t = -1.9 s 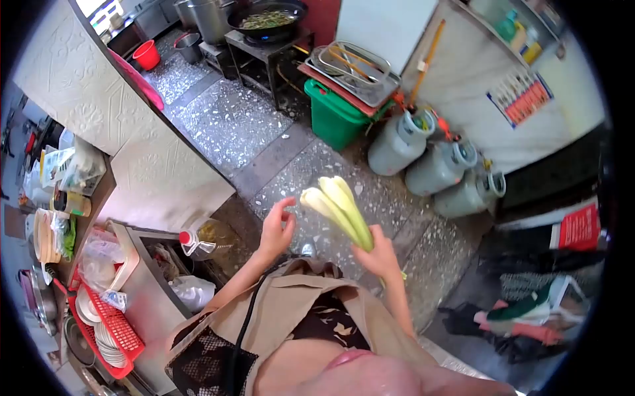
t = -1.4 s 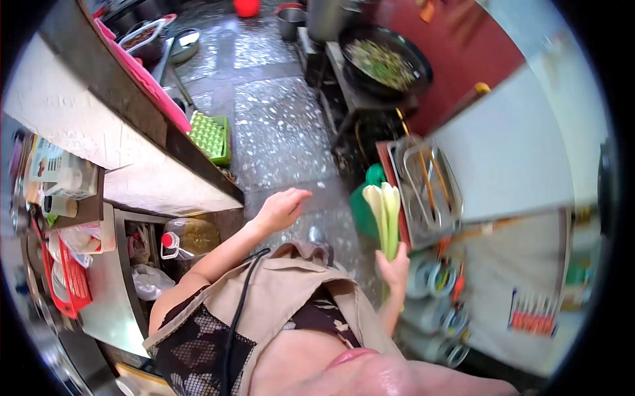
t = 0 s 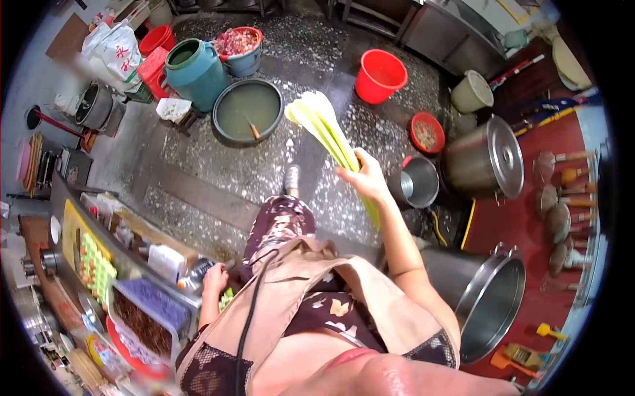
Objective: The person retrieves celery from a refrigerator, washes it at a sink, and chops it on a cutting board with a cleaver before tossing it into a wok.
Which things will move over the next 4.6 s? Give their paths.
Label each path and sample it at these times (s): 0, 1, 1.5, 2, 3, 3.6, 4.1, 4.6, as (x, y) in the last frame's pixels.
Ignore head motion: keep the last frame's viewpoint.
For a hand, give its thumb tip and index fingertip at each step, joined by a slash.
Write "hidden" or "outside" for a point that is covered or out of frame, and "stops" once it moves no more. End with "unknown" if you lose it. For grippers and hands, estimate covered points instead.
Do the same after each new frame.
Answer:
bunch of green celery stalks: (339, 153) outside outside outside outside outside stops
left hand: (227, 270)/(225, 266) (245, 10)/(243, 12) outside outside outside outside outside outside
right hand: (339, 171)/(345, 160) outside outside outside outside outside stops

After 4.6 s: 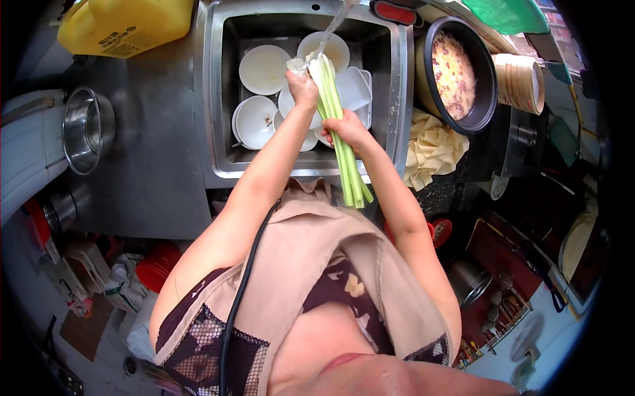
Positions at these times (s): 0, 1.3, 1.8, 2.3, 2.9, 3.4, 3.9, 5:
bunch of green celery stalks: (335, 127) (319, 106) (314, 111) (319, 105) (318, 116) (320, 121) (324, 132) (318, 105)
left hand: (301, 71)/(295, 68) (273, 51)/(290, 57) (291, 61)/(285, 58) (297, 68)/(295, 60) (293, 76)/(296, 68) (290, 77)/(293, 72) (293, 99)/(297, 69) (267, 16)/(272, 12)
right hand: (323, 123)/(325, 122) (322, 113)/(320, 94) (305, 110)/(310, 112) (323, 124)/(325, 112) (324, 137)/(324, 125) (320, 139)/(323, 128) (323, 138)/(319, 133) (324, 124)/(309, 119)

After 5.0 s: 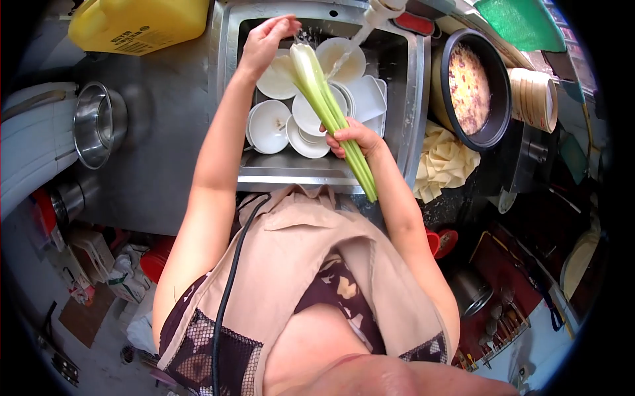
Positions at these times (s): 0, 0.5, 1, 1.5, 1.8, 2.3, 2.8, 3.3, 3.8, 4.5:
bunch of green celery stalks: (332, 117) (339, 104) (296, 46) (310, 70) (328, 86) (357, 113) (375, 231) (310, 326) (327, 351) (309, 366)
left hand: (284, 22)/(289, 18) (330, 59)/(341, 57) outside/(280, 4) (291, 20)/(280, 25) (301, 34)/(303, 38) outside (474, 47)/(492, 16) (400, 270)/(405, 267) (401, 284)/(403, 280) (363, 361)/(362, 360)
right hand: (337, 137)/(323, 130) (350, 90)/(337, 123) (314, 93)/(321, 76) (323, 102)/(324, 82) (328, 105)/(331, 86) (359, 143)/(361, 124) (365, 231)/(374, 224) (313, 318)/(313, 321) (326, 343)/(322, 345) (308, 356)/(302, 355)

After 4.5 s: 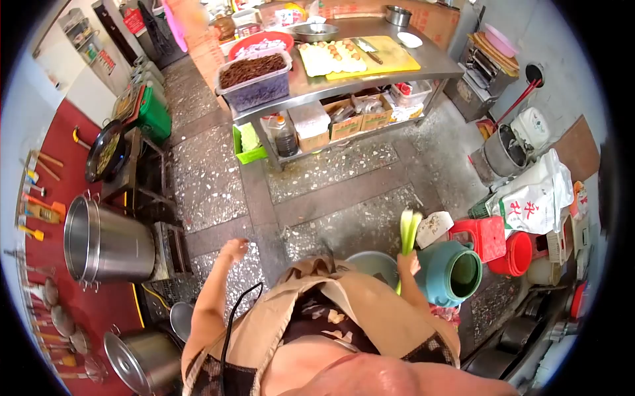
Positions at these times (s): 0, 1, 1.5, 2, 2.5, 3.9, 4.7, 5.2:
bunch of green celery stalks: (407, 247) (421, 72) (417, 50) (425, 57) (412, 48) (322, 65) stops
green egg tray with eggs: (332, 57) (340, 61) (365, 50) (372, 40) (375, 17) (373, 26) stops
cleaver with wooden handle: (366, 49) (366, 49) (366, 49) (366, 49) (366, 49) (384, 39) (376, 49) (372, 51)
left hand: (245, 243)/(244, 237) (327, 65)/(326, 70) (366, 53)/(360, 58) (370, 41)/(367, 45) (378, 19)/(365, 15) (373, 54)/(370, 51) stops
right hand: (401, 256)/(411, 252) (417, 74)/(421, 75) (418, 45)/(420, 46) (427, 48)/(428, 49) (414, 37)/(415, 38) (397, 42)/(398, 44) (391, 48)/(394, 48) (385, 49)/(389, 51)

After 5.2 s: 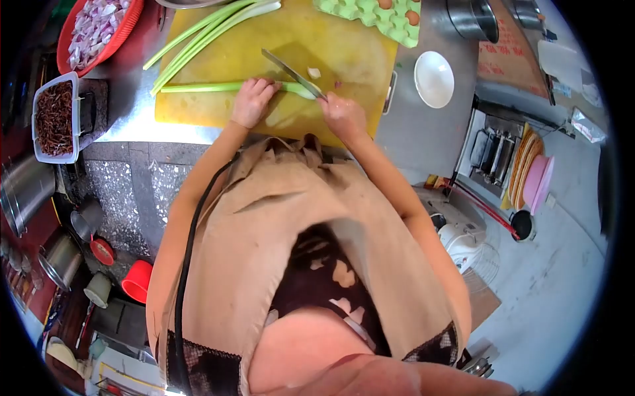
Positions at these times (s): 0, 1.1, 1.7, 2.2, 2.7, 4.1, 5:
cleaver with wooden handle: (295, 74) (279, 74) (284, 84) (284, 86) (265, 77) (252, 78) (257, 77)
single celery stalk: (238, 87) (224, 88) (237, 90) (236, 90) (232, 90) (224, 88) (239, 90)
left hand: (271, 92)/(279, 83) (257, 98)/(264, 89) (271, 105)/(275, 98) (270, 106)/(273, 100) (267, 107)/(271, 100) (252, 106)/(257, 99) (246, 101)/(251, 95)
right hand: (321, 97)/(330, 103) (307, 102)/(316, 106) (314, 109)/(325, 112) (314, 106)/(325, 110) (297, 100)/(309, 102) (284, 102)/(296, 102) (286, 103)/(297, 105)

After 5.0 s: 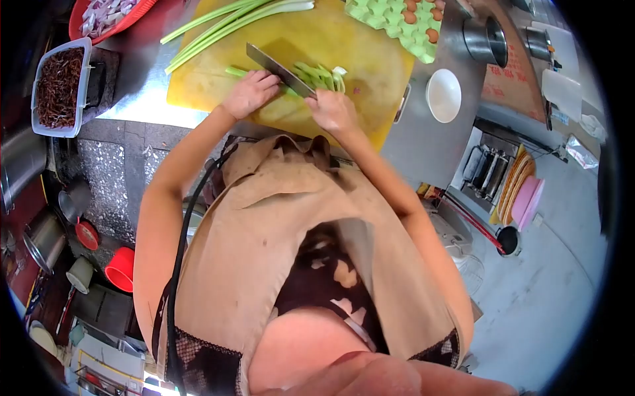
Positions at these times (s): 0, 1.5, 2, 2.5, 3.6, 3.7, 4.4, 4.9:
cleaver with wooden handle: (282, 71) (267, 67) (260, 68) (255, 65) (324, 69) (315, 73) (305, 76) (291, 70)
single celery stalk: (262, 81) (270, 83) (265, 81) (259, 79) (341, 61) stops
left hand: (269, 94)/(275, 88) (254, 90)/(259, 84) (244, 86)/(249, 80) (242, 87)/(250, 79) (265, 89)/(277, 72) (274, 89)/(282, 74) (289, 100)/(295, 88) (288, 99)/(292, 90)
right hand: (310, 101)/(319, 104) (292, 95)/(302, 95) (290, 94)/(298, 95) (283, 92)/(293, 92) (340, 103)/(349, 108) (337, 104)/(345, 108) (336, 101)/(344, 105) (324, 98)/(331, 101)

